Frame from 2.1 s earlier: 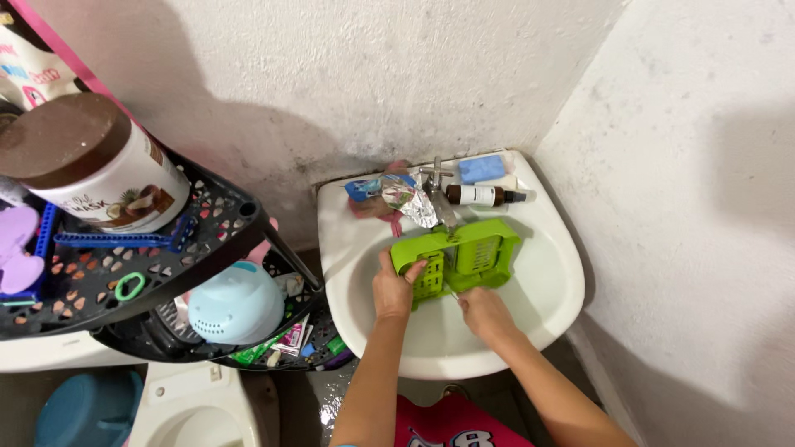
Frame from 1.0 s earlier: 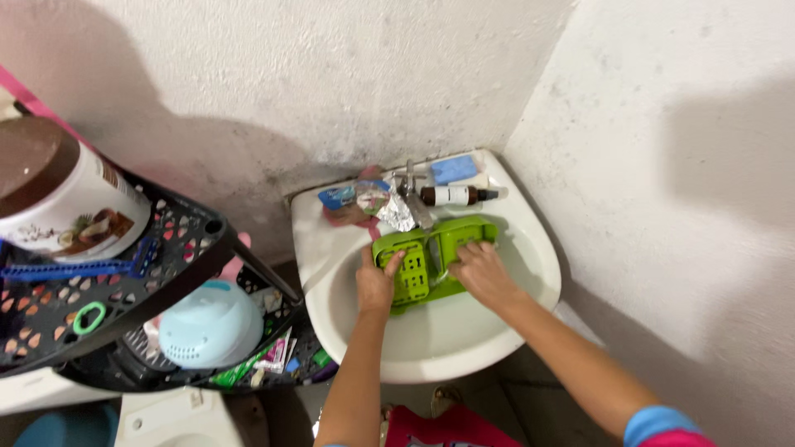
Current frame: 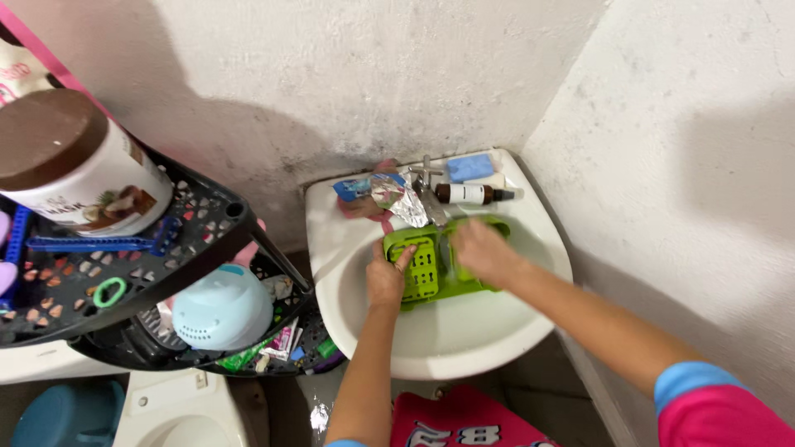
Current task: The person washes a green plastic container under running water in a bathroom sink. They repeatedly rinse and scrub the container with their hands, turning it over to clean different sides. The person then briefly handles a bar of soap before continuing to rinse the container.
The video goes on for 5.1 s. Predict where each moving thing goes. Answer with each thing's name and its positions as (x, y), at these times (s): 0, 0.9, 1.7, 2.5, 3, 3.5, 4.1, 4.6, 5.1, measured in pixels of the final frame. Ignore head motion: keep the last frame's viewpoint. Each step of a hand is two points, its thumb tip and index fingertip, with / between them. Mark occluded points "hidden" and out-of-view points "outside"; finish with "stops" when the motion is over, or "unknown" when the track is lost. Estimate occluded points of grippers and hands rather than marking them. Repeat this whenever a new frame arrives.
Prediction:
green plastic double soap dish: (446, 261) (444, 262) (444, 259) (448, 259) (460, 250) (461, 249) (473, 244) stops
clear white toothbrush: (452, 257) (487, 286) (495, 286) (468, 305) (442, 303) (452, 295) (443, 295) (448, 291) (467, 283)
left hand: (414, 250)/(387, 244) (417, 256)/(385, 251) (414, 254)/(385, 252) (417, 251)/(391, 242) (426, 258)/(398, 240) (429, 259)/(404, 239) (433, 263)/(409, 235) stops
right hand: (468, 258)/(469, 258) (491, 290)/(492, 291) (495, 303)/(495, 307) (466, 321)/(465, 318) (447, 313)/(446, 319) (454, 304)/(450, 301) (452, 298)/(449, 301) (452, 296)/(450, 296) (472, 286)/(469, 285)

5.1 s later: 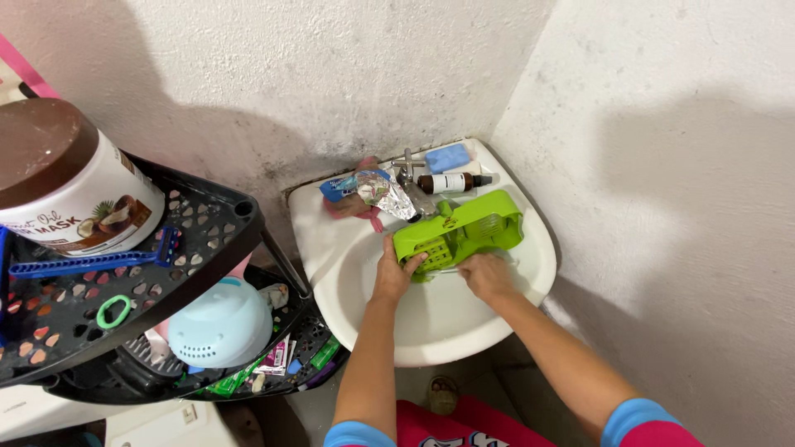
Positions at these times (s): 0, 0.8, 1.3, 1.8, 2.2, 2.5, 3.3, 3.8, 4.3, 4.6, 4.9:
green plastic double soap dish: (457, 232) (454, 232) (459, 232) (416, 251) (414, 253) (413, 254) (383, 273) (384, 279) (381, 277) (384, 287) (395, 292)
clear white toothbrush: (455, 271) (450, 270) (447, 280) (471, 263) (460, 273) (464, 263) (456, 266) (459, 271) (455, 248) (439, 271) hidden
left hand: (424, 255)/(399, 233) (421, 253)/(398, 229) (423, 253)/(400, 231) (391, 275)/(360, 255) (392, 278)/(361, 263) (392, 278)/(360, 264) (359, 258)/(321, 261) (354, 263)/(310, 261) (354, 266)/(308, 267) (351, 276)/(316, 290) (360, 277)/(338, 289)
right hand: (460, 273)/(457, 272) (455, 272)/(452, 271) (452, 284)/(450, 283) (481, 269)/(471, 262) (475, 274)/(463, 270) (476, 270)/(462, 267) (466, 273)/(456, 272) (464, 276)/(455, 274) (453, 253)/(445, 251) (434, 275)/(436, 284) (415, 251)/(419, 258)

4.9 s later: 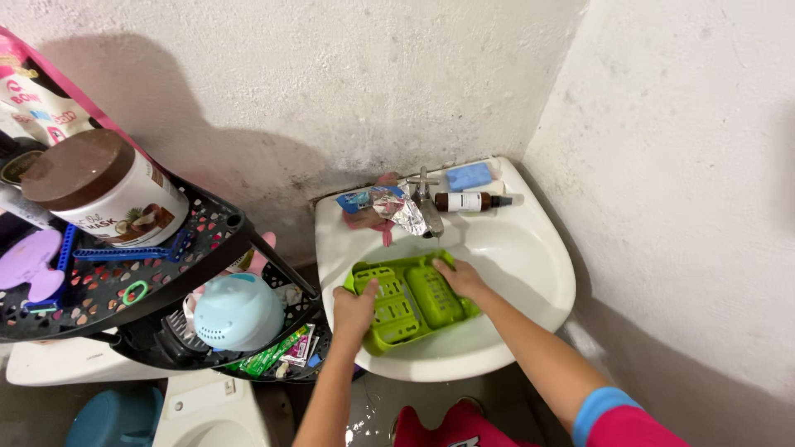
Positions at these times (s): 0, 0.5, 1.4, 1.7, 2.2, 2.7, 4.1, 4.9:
green plastic double soap dish: (411, 299) (409, 292) (419, 287) (420, 288) (419, 287) (422, 285) (406, 296) (404, 297)
clear white toothbrush: hidden hidden (459, 266) (455, 271) (445, 271) (461, 280) (462, 269) (441, 256)
left hand: (373, 282)/(356, 290) (376, 291)/(333, 279) (396, 291)/(357, 290) (399, 292)/(358, 291) (398, 292)/(359, 287) (397, 293)/(357, 282) (369, 282)/(344, 274) (365, 278)/(349, 272)
right hand: (438, 262)/(444, 269) (445, 251)/(453, 260) (461, 275)/(458, 274) (460, 278)/(454, 278) (455, 279)/(450, 276) (472, 284)/(467, 280) (468, 266)/(464, 264) (448, 254)/(436, 255)

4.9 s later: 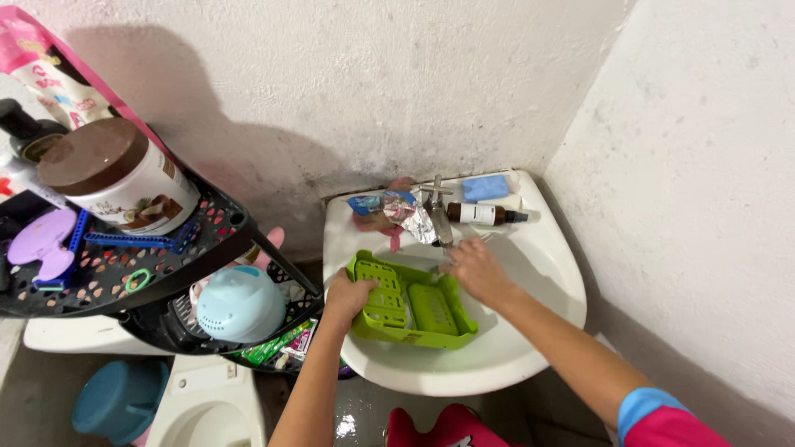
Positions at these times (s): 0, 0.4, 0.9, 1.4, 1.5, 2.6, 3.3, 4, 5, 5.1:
green plastic double soap dish: (411, 302) (407, 299) (406, 303) (405, 304) (410, 307) (424, 306) (446, 300) (449, 295) (466, 303) (467, 303)
clear white toothbrush: (452, 264) (462, 262) (459, 262) (476, 272) (474, 272) (456, 273) (493, 260) (490, 249) (471, 250) (466, 251)
left hand: (374, 280)/(359, 272) (371, 280)/(358, 272) (370, 279)/(356, 272) (369, 284)/(352, 275) (373, 290)/(353, 278) (396, 299)/(370, 282) (405, 280)/(396, 271) (413, 284)/(404, 284) (435, 287)/(431, 293) (435, 285)/(430, 290)
right hand: (460, 263)/(448, 263) (467, 263)/(453, 262) (469, 262)/(457, 260) (473, 274)/(470, 276) (460, 281)/(458, 281) (464, 285)/(455, 272) (486, 269)/(478, 265) (485, 256)/(472, 251) (471, 257)/(462, 254) (470, 260)/(463, 257)

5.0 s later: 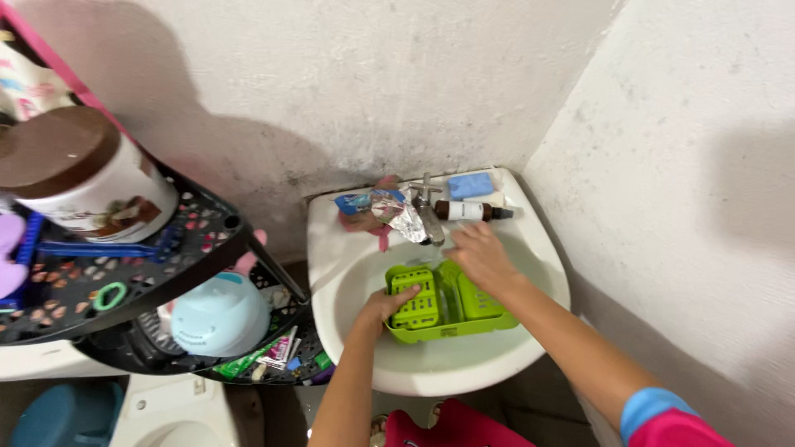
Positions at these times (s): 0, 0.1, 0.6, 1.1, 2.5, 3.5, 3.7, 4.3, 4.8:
green plastic double soap dish: (450, 302) (450, 301) (459, 304) (469, 292) (471, 282) (473, 284) (487, 301) (477, 291) (462, 275)
clear white toothbrush: (457, 248) (452, 249) (467, 230) (471, 253) (431, 269) (446, 266) (449, 259) (459, 247) (471, 262)
left hand: (418, 287)/(413, 293) (418, 285)/(411, 290) (426, 287)/(416, 283) (437, 287)/(424, 275) (443, 281)/(420, 255) (417, 260)/(434, 261) (433, 259)/(447, 259) (421, 251)/(440, 257) (398, 252)/(413, 274)
right hand: (457, 255)/(447, 252) (457, 258)/(450, 255) (468, 251)/(460, 249) (469, 260)/(450, 252) (447, 270)/(436, 262) (456, 274)/(441, 272) (450, 270)/(438, 271) (468, 260)/(453, 253) (492, 284)/(478, 267)

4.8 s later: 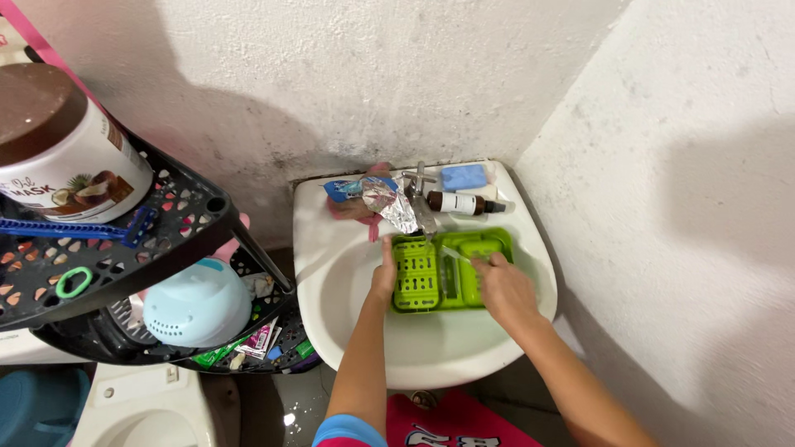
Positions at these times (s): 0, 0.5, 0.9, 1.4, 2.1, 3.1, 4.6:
green plastic double soap dish: (451, 271) (446, 268) (445, 270) (451, 271) (445, 277) (404, 283) (424, 270)
clear white toothbrush: (463, 258) (443, 260) (434, 261) (440, 282) (424, 270) (441, 279) (474, 287)
left hand: (388, 245)/(402, 268) (384, 257)/(390, 285) (385, 257)/(395, 282) (387, 257)/(393, 280) (369, 260)/(396, 272) (342, 260)/(363, 281) (376, 271)/(372, 275)
right hand: (484, 281)/(470, 263) (450, 292)/(448, 292) (443, 286)/(442, 289) (449, 300)/(446, 300) (430, 291)/(422, 271) (449, 288)/(437, 280) (481, 295)/(478, 289)

